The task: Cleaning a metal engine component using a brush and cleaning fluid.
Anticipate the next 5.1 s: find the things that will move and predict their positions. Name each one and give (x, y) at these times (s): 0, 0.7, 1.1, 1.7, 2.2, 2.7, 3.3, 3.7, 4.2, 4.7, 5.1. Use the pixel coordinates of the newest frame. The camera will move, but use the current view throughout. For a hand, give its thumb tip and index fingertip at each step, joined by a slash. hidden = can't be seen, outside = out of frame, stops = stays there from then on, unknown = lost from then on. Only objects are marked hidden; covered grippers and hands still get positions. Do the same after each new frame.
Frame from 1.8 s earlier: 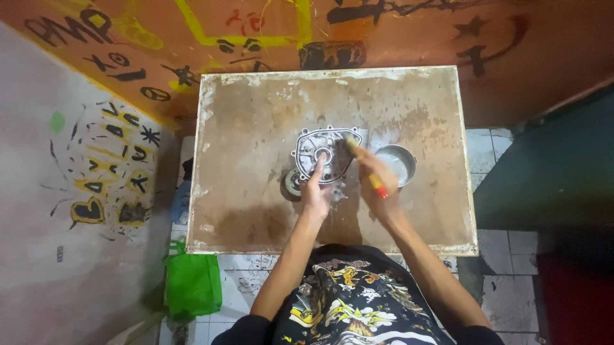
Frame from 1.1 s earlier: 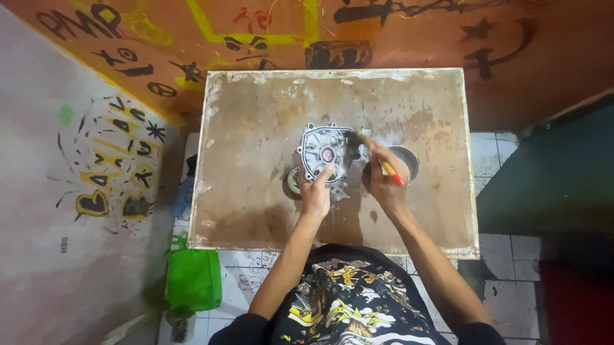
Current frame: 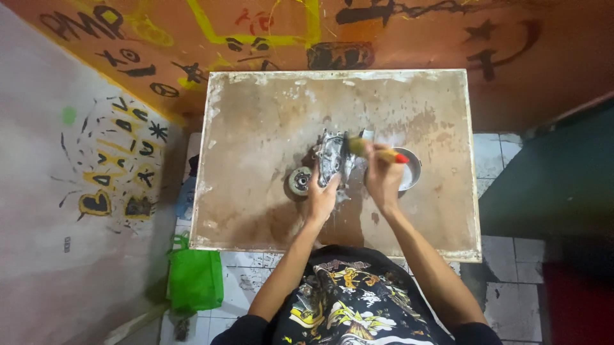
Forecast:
silver metal engine cover: (332, 158) (333, 165) (333, 166) (336, 162) (340, 161) (340, 163) (336, 164) (339, 159) (336, 167) (335, 170) (340, 162)
yellow paintbrush with red tip: (375, 152) (367, 158) (385, 158) (355, 188) (386, 160) (371, 171) (356, 196) (352, 203) (382, 176) (382, 173) (362, 205)
left hand: (337, 176)/(329, 158) (335, 178)/(333, 163) (330, 175)/(329, 164) (332, 172)/(334, 163) (335, 170)/(333, 160) (336, 173)/(335, 161) (337, 176)/(337, 176) (338, 176)/(335, 159) (334, 173)/(334, 163) (330, 177)/(331, 167) (334, 181)/(335, 179)
right hand: (369, 149)/(368, 147) (362, 158)/(360, 156) (376, 156)/(375, 153) (353, 186)/(344, 181) (372, 158)/(370, 156) (365, 176)/(361, 163) (353, 203)/(347, 193) (349, 210)/(343, 202) (375, 180)/(369, 172) (375, 175)/(366, 169) (346, 206)/(350, 200)

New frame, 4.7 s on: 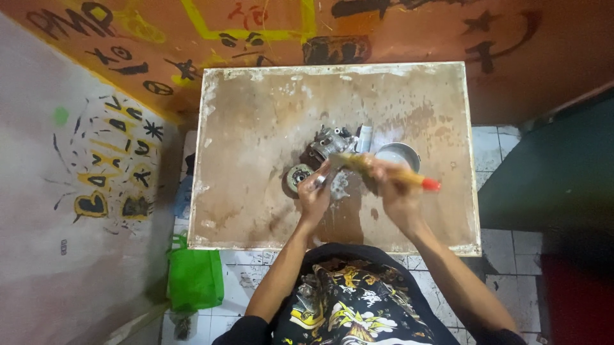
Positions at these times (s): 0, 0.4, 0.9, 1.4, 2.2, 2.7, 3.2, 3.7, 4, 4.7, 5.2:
silver metal engine cover: (336, 168) (341, 159) (342, 161) (342, 168) (344, 162) (342, 157) (339, 160) (336, 161) (333, 166) (325, 175) (326, 178)
yellow paintbrush with red tip: (384, 171) (365, 203) (391, 172) (367, 169) (398, 157) (376, 180) (369, 186) (379, 187) (393, 168) (409, 154) (406, 144)
left hand: (331, 174)/(331, 164) (335, 178)/(336, 176) (337, 173)/(337, 158) (339, 175)/(341, 162) (336, 180)/(338, 174) (330, 172)/(326, 159) (329, 174)/(329, 168) (328, 181)/(324, 173) (329, 181)/(324, 170) (325, 184)/(325, 176) (328, 183)/(325, 175)
right hand: (377, 172)/(367, 166) (349, 204)/(352, 198) (380, 166)/(376, 163) (367, 179)/(354, 160) (376, 154)/(375, 145) (363, 182)/(362, 173) (361, 188)/(359, 181) (371, 191)/(371, 186) (381, 167)/(382, 164) (412, 148)/(408, 146) (411, 138)/(406, 139)

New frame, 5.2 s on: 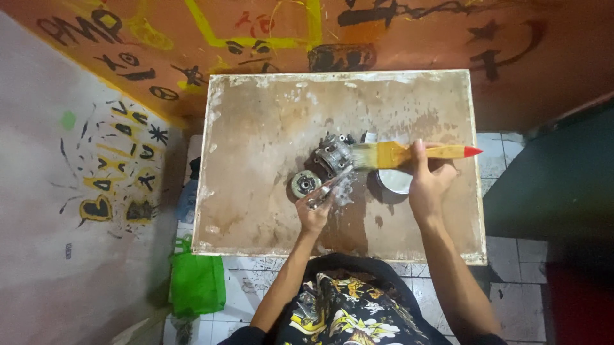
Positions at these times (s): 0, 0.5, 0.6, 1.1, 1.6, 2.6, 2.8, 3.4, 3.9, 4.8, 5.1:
silver metal engine cover: (331, 185) (336, 177) (339, 175) (352, 165) (350, 164) (347, 162) (344, 168) (341, 161) (345, 156) stops
yellow paintbrush with red tip: (413, 153) (402, 173) (401, 173) (382, 184) (371, 199) (404, 155) (388, 170) (399, 145) (410, 139) (397, 144) (400, 145)
left hand: (333, 191)/(330, 182) (334, 187)/(332, 180) (334, 185)/(333, 180) (346, 179)/(344, 173) (341, 177)/(336, 172) (341, 177)/(334, 166) (341, 181)/(335, 169) (339, 171)/(335, 160) (337, 171)/(333, 160) (332, 166)/(330, 158) (332, 170)/(331, 160)
right hand: (418, 148)/(413, 148) (396, 173)/(398, 168) (393, 171)/(397, 167) (377, 183)/(376, 174) (362, 201)/(362, 194) (391, 155)/(391, 148) (378, 169)/(380, 165) (394, 143)/(392, 139) (404, 137)/(405, 133) (389, 145)/(388, 138) (393, 142)/(392, 141)

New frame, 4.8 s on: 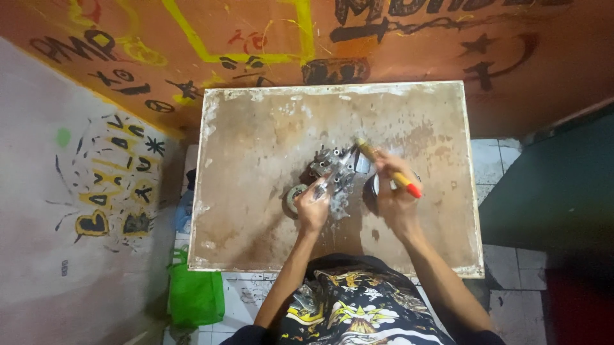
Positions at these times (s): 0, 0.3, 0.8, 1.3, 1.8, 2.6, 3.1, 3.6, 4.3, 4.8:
silver metal engine cover: (336, 172) (335, 173) (338, 173) (329, 173) (337, 175) (343, 169) (343, 170) (346, 168) (344, 169) (350, 172)
yellow paintbrush with red tip: (389, 168) (392, 169) (398, 162) (399, 158) (409, 155) (386, 179) (390, 156) (355, 182) (376, 158) (356, 186)
left hand: (326, 184)/(324, 175) (325, 188)/(325, 179) (329, 188)/(328, 182) (317, 187)/(314, 179) (327, 191)/(328, 186) (337, 187)/(332, 176) (334, 184)/(330, 178) (335, 185)/(332, 176) (338, 183)/(329, 179) (342, 187)/(334, 174)
right hand: (380, 168)/(379, 162) (384, 166)/(383, 164) (390, 160)/(391, 152) (399, 150)/(397, 150) (405, 146)/(401, 149) (367, 182)/(367, 178) (384, 160)/(377, 151) (354, 189)/(352, 176) (370, 156)/(369, 150) (355, 192)/(347, 183)

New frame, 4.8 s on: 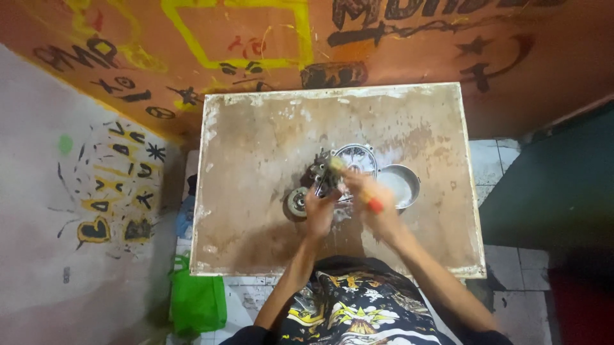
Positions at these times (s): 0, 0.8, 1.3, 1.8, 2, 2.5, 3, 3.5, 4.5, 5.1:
yellow paintbrush with red tip: (355, 185) (364, 189) (350, 207) (369, 193) (377, 175) (365, 189) (344, 217) (352, 225) (372, 184) (363, 185)
left hand: (341, 187)/(333, 174) (345, 191)/(342, 181) (337, 194)/(343, 194) (339, 195)/(335, 189) (338, 195)/(335, 188) (339, 198)/(336, 190) (344, 197)/(343, 193) (348, 195)/(345, 186) (339, 191)/(336, 179) (340, 189)/(337, 181)
right hand: (354, 191)/(346, 182) (361, 194)/(354, 188) (349, 211)/(346, 209) (384, 186)/(357, 187) (375, 173)/(375, 171) (368, 185)/(361, 176) (352, 215)/(340, 210) (349, 224)/(348, 219) (361, 194)/(353, 180) (359, 180)/(360, 178)

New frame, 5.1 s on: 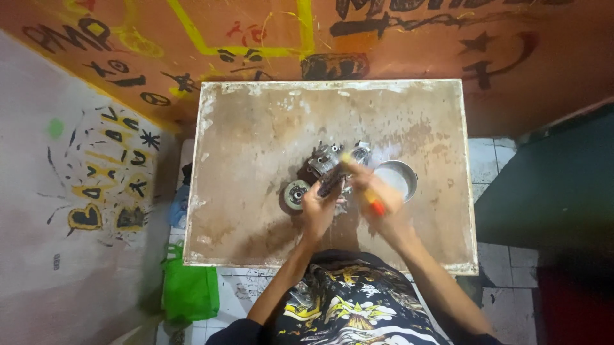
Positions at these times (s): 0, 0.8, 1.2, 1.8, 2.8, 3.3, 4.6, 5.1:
yellow paintbrush with red tip: (364, 184) (378, 171) (378, 182) (374, 176) (371, 172) (381, 161) (369, 181) (370, 176)
left hand: (339, 186)/(336, 177) (343, 184)/(331, 175) (346, 185)/(342, 180) (341, 182)/(333, 173) (335, 186)/(336, 183) (331, 187)/(328, 198) (329, 183)/(331, 185) (326, 189)/(329, 181)
right hand: (360, 179)/(361, 176) (371, 168)/(371, 163) (365, 186)/(359, 174) (369, 169)/(370, 163) (364, 161)/(359, 169) (375, 165)/(380, 145) (371, 193)/(356, 186) (364, 185)/(362, 179)

